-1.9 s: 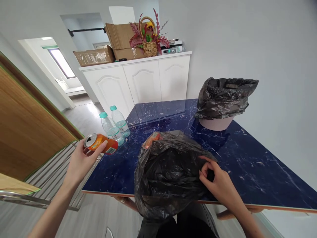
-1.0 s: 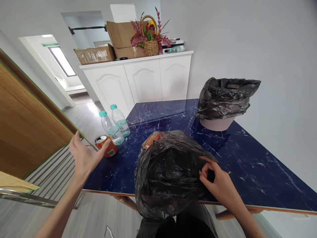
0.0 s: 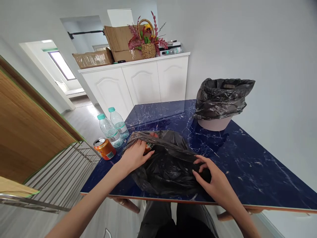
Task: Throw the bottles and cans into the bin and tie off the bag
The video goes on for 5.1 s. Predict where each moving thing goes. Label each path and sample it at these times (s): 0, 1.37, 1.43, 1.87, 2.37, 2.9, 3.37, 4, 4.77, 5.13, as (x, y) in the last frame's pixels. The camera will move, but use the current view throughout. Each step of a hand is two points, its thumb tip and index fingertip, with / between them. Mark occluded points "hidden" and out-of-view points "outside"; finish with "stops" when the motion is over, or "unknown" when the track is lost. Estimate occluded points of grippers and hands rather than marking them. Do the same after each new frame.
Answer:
orange soda can: (147, 143) (79, 172) (82, 170) (93, 165) stops
loose black plastic bag: (167, 165) (156, 172) (156, 172) (159, 172) (160, 172) (160, 173) (170, 181) (175, 186) (177, 185) (179, 187)
left hand: (152, 151)/(148, 144) (82, 170)/(71, 161) (87, 169)/(75, 160) (97, 162)/(84, 154) (89, 168)/(79, 162) (124, 169)/(127, 169) (156, 231)/(158, 228) (164, 163)/(159, 154) (159, 153)/(152, 143) (153, 156)/(149, 148)
right hand: (195, 170)/(195, 156) (196, 170)/(196, 159) (196, 170)/(196, 159) (196, 170)/(196, 159) (196, 170)/(196, 159) (196, 168)/(195, 157) (189, 184)/(181, 173) (178, 215)/(169, 175) (200, 173)/(190, 165) (204, 147)/(188, 155)

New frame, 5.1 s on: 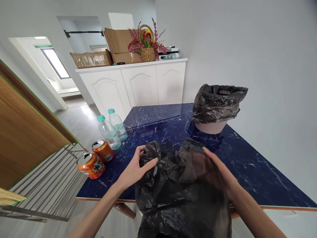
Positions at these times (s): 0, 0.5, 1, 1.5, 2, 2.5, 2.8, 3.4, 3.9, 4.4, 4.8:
loose black plastic bag: (181, 188) (177, 182) (177, 186) (165, 173) (167, 174) (177, 174) (164, 171) (167, 172) (167, 171) (171, 175) (175, 175)
left hand: (156, 158)/(150, 150) (134, 158)/(132, 158) (150, 182)/(153, 164) (145, 167)/(143, 151) (136, 192)/(140, 167) (130, 185)/(136, 171) (135, 184)/(138, 165) (131, 179)/(132, 166) (125, 184)/(120, 182) (150, 191)/(152, 175) (171, 192)/(175, 173)
right hand: (204, 149)/(188, 157) (199, 133)/(197, 135) (169, 165)/(170, 151) (180, 222)/(166, 181) (218, 209)/(194, 197) unknown

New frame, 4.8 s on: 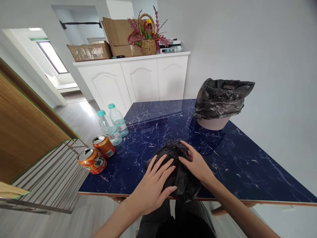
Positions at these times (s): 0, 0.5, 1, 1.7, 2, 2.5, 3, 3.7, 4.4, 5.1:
loose black plastic bag: (177, 170) (179, 168) (175, 168) (185, 170) (183, 167) (184, 171) (172, 171) (215, 145) (230, 143) (231, 143)
left hand: (173, 187)/(177, 168) (179, 192)/(183, 171) (164, 198)/(166, 169) (167, 159)/(166, 153) (162, 158)/(167, 149) (169, 174)/(172, 156) (153, 170)/(156, 155) (152, 171)/(153, 158) stops
right hand: (179, 156)/(180, 141) (173, 167)/(168, 152) (183, 202)/(170, 181) (174, 179)/(169, 159) (172, 177)/(168, 161) (174, 176)/(167, 161) (182, 202)/(171, 186) (225, 163)/(220, 150) (221, 146)/(224, 137) (216, 142)/(218, 133)

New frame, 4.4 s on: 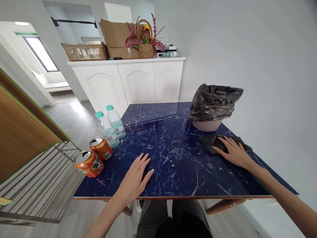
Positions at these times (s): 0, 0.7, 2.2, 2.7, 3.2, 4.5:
loose black plastic bag: (224, 144) (226, 144) (211, 133) stops
pink bin with black liner: (212, 107) (212, 107) (212, 107) (212, 107) (212, 107) (192, 111)
left hand: (151, 173)/(152, 160) (151, 172)/(153, 159) (145, 167)/(148, 157) (141, 162)/(145, 162) (142, 160)/(146, 161) unknown
right hand: (216, 147)/(218, 138) (211, 144)/(213, 134) (190, 171)/(186, 156) unknown

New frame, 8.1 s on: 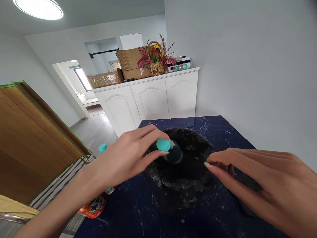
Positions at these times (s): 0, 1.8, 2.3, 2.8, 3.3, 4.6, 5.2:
orange soda can: (105, 182) (105, 182) (105, 182) (105, 182) (105, 182) (151, 139) (173, 153)
clear plastic bottle with teal cap: (171, 151) (170, 173) (170, 173) (170, 173) (170, 173) (170, 173) hidden
clear plastic bottle with teal cap: (105, 153) (105, 153) (111, 162) (148, 142) (179, 170) (175, 171) (175, 171)
left hand: (165, 151)/(169, 143) (142, 128)/(148, 139) (112, 148)/(111, 144) (142, 143)/(144, 127) (175, 176)/(186, 166) (153, 151)/(146, 125) (115, 161)/(111, 147)
right hand: (214, 172)/(209, 165) (199, 176)/(189, 149) (197, 181)/(187, 153) (210, 161)/(198, 142) (206, 169)/(196, 150) (205, 175)/(193, 153) (211, 175)/(196, 153)

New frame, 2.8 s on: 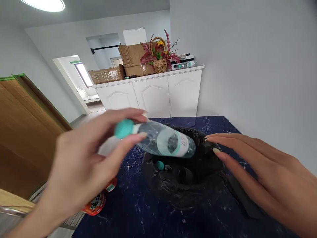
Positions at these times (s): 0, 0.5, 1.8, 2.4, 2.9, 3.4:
orange soda can: (112, 185) (112, 185) (156, 136) (178, 152) stops
clear plastic bottle with teal cap: (159, 139) (187, 170) (180, 171) stops
left hand: (150, 140)/(152, 124) (182, 176)/(193, 166) (159, 150)/(151, 122) (117, 159)/(113, 144) (95, 198)/(93, 181) (155, 141)/(142, 122)
right hand: (221, 162)/(207, 142) (216, 170)/(204, 150) (213, 176)/(200, 152) (220, 177)/(204, 153) (211, 181)/(197, 157) (217, 157)/(206, 144)

